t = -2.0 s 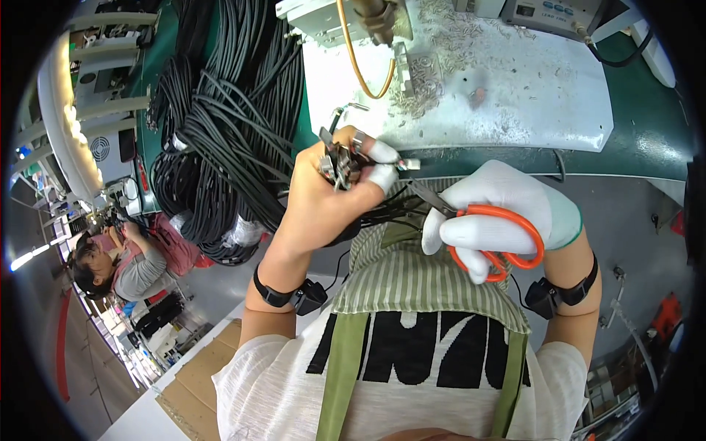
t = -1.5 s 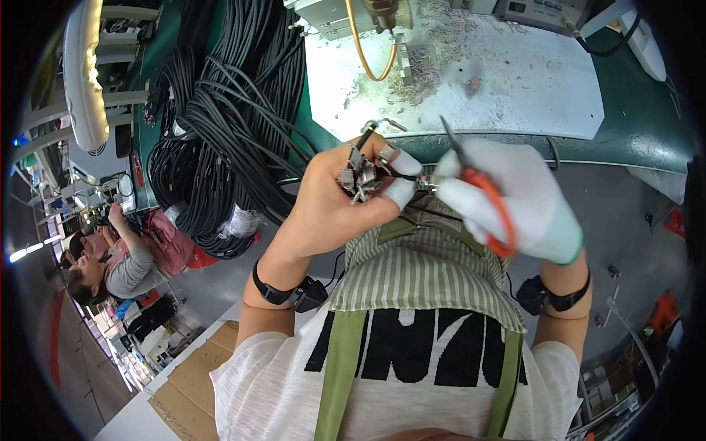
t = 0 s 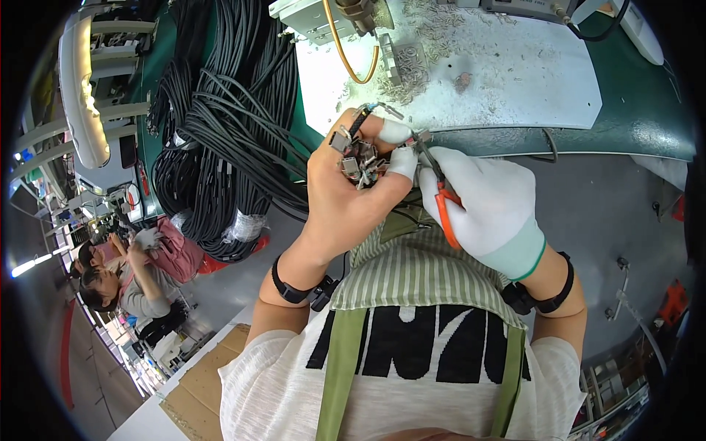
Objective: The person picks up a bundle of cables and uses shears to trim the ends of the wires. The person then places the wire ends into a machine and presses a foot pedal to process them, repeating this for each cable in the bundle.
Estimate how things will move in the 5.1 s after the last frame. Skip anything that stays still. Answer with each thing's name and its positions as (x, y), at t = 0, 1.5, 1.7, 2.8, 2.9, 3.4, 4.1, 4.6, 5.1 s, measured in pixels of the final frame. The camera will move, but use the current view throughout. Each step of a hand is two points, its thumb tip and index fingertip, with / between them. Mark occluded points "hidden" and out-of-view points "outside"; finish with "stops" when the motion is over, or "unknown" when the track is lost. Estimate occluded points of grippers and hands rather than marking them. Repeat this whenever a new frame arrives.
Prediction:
orange-handled shears: (443, 193) (422, 66) (423, 65) (451, 50) (462, 60) (440, 73) (463, 55) (440, 59) (441, 56)
bundle of black cables with metal connectors: (285, 190) (341, 182) (343, 180) (349, 178) (352, 176) (357, 177) stops
left hand: (407, 160)/(397, 136) (365, 73)/(358, 76) (366, 77)/(358, 81) (375, 72)/(369, 70) (376, 70)/(372, 71) (377, 70)/(373, 65) (376, 70)/(371, 65) (384, 68)/(373, 65) (392, 67)/(373, 74)
right hand: (438, 180)/(438, 161) (383, 60)/(405, 83) (386, 64)/(405, 86) (418, 47)/(423, 69) (436, 61)/(436, 72) (486, 95)/(448, 31) (427, 81)/(447, 94) (400, 46)/(415, 75) (403, 48)/(419, 80)

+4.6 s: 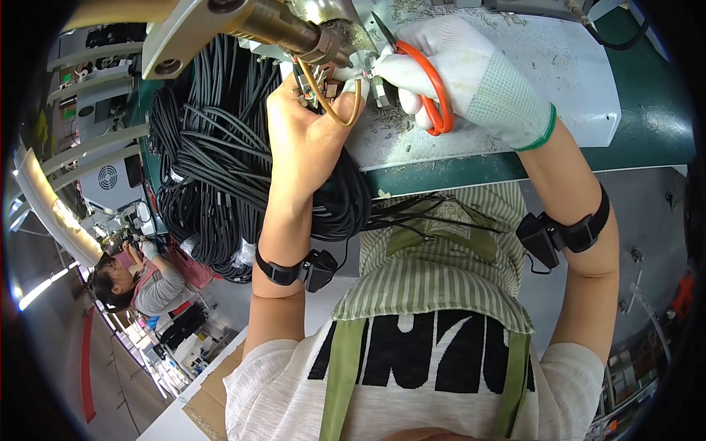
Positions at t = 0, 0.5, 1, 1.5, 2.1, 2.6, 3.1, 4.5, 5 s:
orange-handled shears: (420, 66) (420, 65) (486, 122) (403, 186) (497, 163) (453, 186) (447, 211) (410, 68) (410, 77)
bundle of black cables with metal connectors: (349, 198) (350, 197) (339, 201) (275, 201) (290, 193) (275, 196) (273, 197) (346, 197) (343, 201)
left hand: (363, 83)/(354, 77) (370, 82)/(355, 87) (303, 101)/(317, 99) (334, 141)/(354, 116) (421, 185)/(414, 165) (399, 172)/(397, 145) (405, 168)/(380, 137) (346, 85)/(340, 92) (355, 95)/(350, 93)
right hand: (374, 60)/(396, 86) (376, 63)/(400, 91) (452, 109)/(460, 113) (378, 176)/(384, 163) (461, 151)/(467, 179) (452, 167)/(454, 145) (427, 201)/(430, 186) (372, 66)/(398, 90) (367, 83)/(392, 106)

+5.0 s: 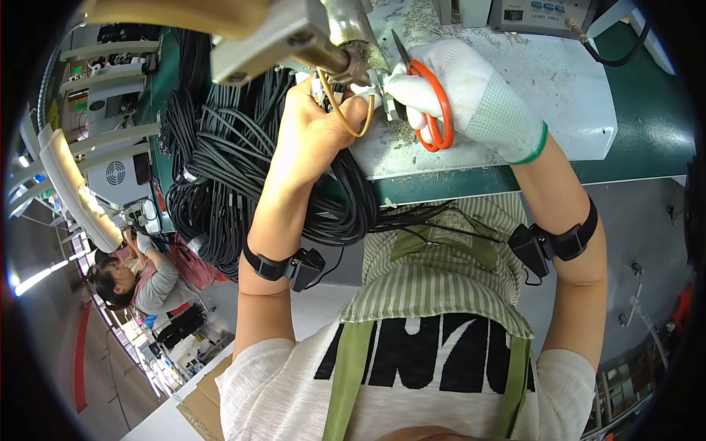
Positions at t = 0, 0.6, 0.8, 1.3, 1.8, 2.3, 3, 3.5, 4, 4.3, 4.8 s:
orange-handled shears: (426, 84) (429, 76) (433, 80) (475, 148) (473, 173) (449, 195) (454, 214) (458, 208) (442, 89) (419, 78) (426, 84)
bundle of black cables with metal connectors: (355, 201) (359, 199) (358, 196) (306, 202) (293, 197) (294, 198) (292, 197) (290, 195) (352, 192) (352, 199) (355, 201)
left hand: (372, 99)/(367, 97) (372, 89)/(363, 99) (361, 83)/(358, 99) (424, 206)/(413, 180) (419, 186)/(402, 162) (419, 176)/(403, 157) (415, 176)/(396, 157) (412, 169)/(398, 150) (349, 91)/(345, 108) (367, 94)/(357, 104) (372, 97)/(361, 104)
right hand: (386, 87)/(408, 111) (388, 92)/(413, 105) (424, 88)/(438, 104) (443, 157)/(451, 172) (437, 167)/(442, 158) (459, 186)/(455, 157) (437, 205)/(440, 194) (430, 208)/(432, 203) (410, 86)/(423, 102) (385, 80)/(405, 99) (386, 89)/(403, 102)

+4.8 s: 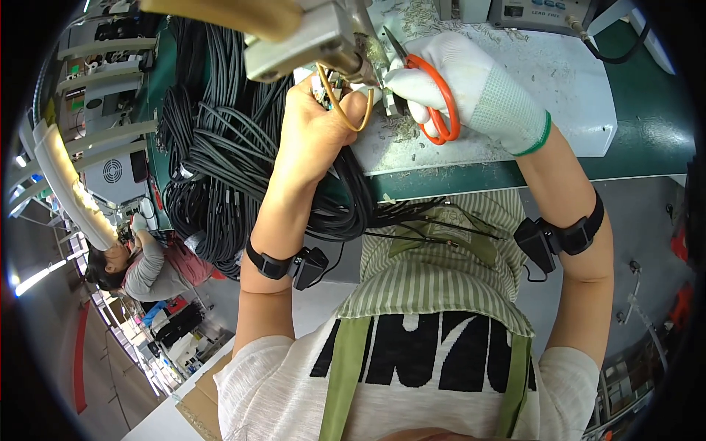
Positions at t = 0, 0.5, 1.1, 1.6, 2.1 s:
orange-handled shears: (426, 77) (429, 71) (463, 172) (490, 183) (449, 205)
bundle of black cables with metal connectors: (353, 196) (357, 192) (305, 202) (308, 195) (290, 195)
left hand: (371, 90)/(360, 97) (372, 80)/(364, 91) (419, 201)/(409, 188) (425, 194)/(418, 174) (409, 185)/(398, 168)
right hand: (386, 82)/(402, 96) (391, 76)/(406, 91) (439, 164)/(452, 176) (455, 175)/(470, 195) (450, 174)/(457, 161)

